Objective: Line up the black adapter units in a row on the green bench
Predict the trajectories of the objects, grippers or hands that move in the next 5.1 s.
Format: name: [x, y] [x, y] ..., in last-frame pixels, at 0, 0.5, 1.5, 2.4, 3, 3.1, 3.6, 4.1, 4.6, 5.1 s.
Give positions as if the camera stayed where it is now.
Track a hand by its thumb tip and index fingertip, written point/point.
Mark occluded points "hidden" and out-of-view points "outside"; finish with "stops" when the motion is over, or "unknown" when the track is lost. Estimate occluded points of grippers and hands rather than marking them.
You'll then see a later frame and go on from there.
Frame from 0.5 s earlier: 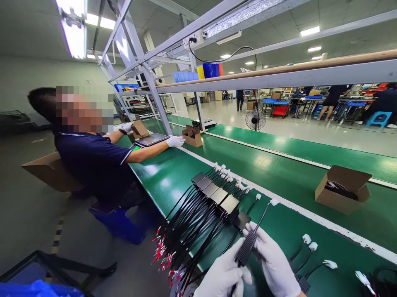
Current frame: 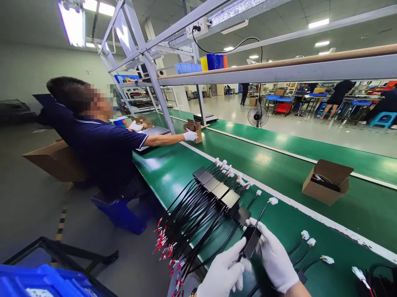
black adapter unit with cables: [251, 242] [251, 240] [245, 222] [242, 215] [240, 214] stops
black adapter unit with cables: [279, 268] [279, 268] [279, 268] [279, 268] [279, 268] [279, 268] [279, 268] [279, 268] [278, 264] [257, 250]

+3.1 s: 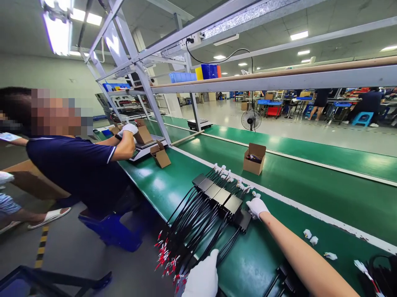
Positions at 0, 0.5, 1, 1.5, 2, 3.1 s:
black adapter unit with cables: [285, 271] [285, 271] [285, 271] [284, 266] [263, 253] [250, 253]
left hand: [209, 269]/[214, 253] [182, 290]/[192, 263] outside [275, 291]/[276, 263] [257, 266]/[260, 258] [247, 289]/[248, 247]
right hand: [245, 206]/[247, 208] [244, 207]/[247, 208] [248, 198]/[251, 201] [302, 228]/[297, 231] [292, 232]/[286, 235] [282, 239]/[271, 235]

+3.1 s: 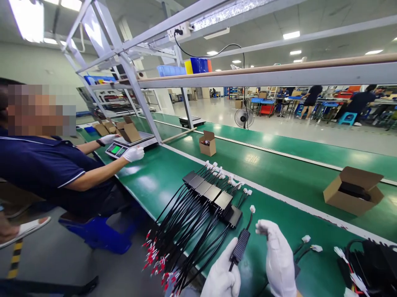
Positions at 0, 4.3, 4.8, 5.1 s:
black adapter unit with cables: [240, 247] hidden [224, 278] [224, 270]
left hand: [235, 281]/[237, 241] [270, 250]/[257, 230] outside unknown
right hand: [269, 231]/[258, 228] [231, 225]/[229, 219] [259, 248]/[243, 248] [233, 249]/[222, 245]

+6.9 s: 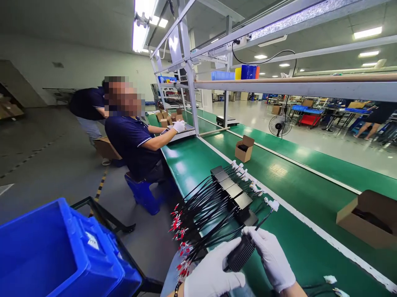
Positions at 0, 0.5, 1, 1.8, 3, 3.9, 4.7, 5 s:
black adapter unit with cables: [241, 253] [247, 245] [243, 241] [245, 242] [251, 219] stops
black adapter unit with cables: hidden hidden hidden hidden hidden [273, 271] [262, 248] [263, 249]
left hand: [244, 284]/[245, 239] [230, 266]/[237, 249] [228, 259]/[226, 263] [225, 254]/[225, 262] [234, 232]/[234, 235] [272, 287]/[273, 283] [260, 267]/[266, 258] [252, 266]/[256, 249]
right hand: [249, 229]/[243, 238] [261, 224]/[256, 233] [261, 222]/[254, 227] [261, 225]/[255, 224] [256, 203]/[257, 204] [289, 222]/[282, 218] [281, 230]/[264, 229] [277, 230]/[267, 225]

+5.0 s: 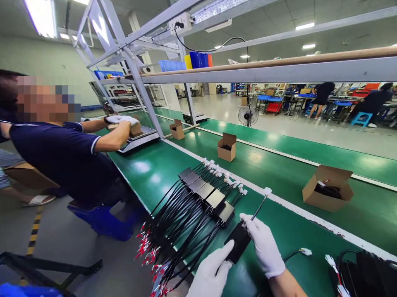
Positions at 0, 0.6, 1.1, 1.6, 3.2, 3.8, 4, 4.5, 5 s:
black adapter unit with cables: [237, 242] [239, 246] [236, 245] [239, 247] [226, 252] [214, 262] [218, 253] [228, 244] [239, 232]
left hand: [228, 263]/[232, 243] [232, 261]/[238, 244] [225, 266]/[238, 256] [229, 267]/[228, 236] [192, 239]/[212, 238] [206, 240]/[230, 233] [226, 278]/[226, 229] [226, 271]/[217, 227] [214, 265]/[213, 275]
right hand: [246, 219]/[238, 216] [244, 220]/[241, 220] [242, 222]/[241, 224] [248, 219]/[243, 216] [179, 268]/[182, 231] [241, 207]/[235, 213] [224, 225]/[227, 238] [233, 221]/[231, 228] [244, 211]/[245, 219]

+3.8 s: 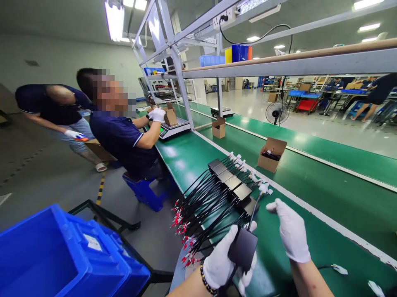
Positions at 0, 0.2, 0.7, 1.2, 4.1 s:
black adapter unit with cables: [243, 248] [247, 242] [255, 236] [266, 229] [249, 206]
left hand: [237, 227]/[257, 227] [256, 266]/[255, 222] [254, 260]/[244, 218] [241, 251]/[239, 260] unknown
right hand: [274, 204]/[265, 209] [255, 217]/[256, 231] [263, 217]/[259, 222] [274, 210]/[273, 217] [279, 240]/[266, 240]

